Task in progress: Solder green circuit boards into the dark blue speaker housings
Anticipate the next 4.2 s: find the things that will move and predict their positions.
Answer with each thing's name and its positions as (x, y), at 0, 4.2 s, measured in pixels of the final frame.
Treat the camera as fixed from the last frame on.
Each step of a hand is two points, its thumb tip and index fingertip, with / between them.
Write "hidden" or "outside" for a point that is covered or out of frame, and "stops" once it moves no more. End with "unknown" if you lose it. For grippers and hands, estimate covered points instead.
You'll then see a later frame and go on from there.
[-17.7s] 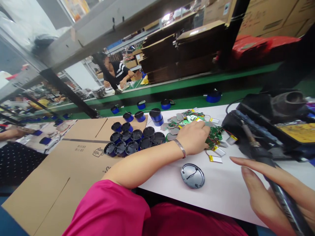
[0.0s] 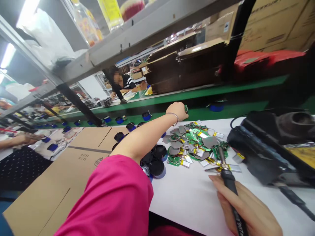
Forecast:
black soldering iron: (230, 187) (238, 199)
dark blue speaker housing: (157, 168) (192, 189)
left hand: (186, 116)/(182, 112) (190, 185)/(189, 185)
right hand: (217, 194)/(213, 181) (211, 195)/(211, 179)

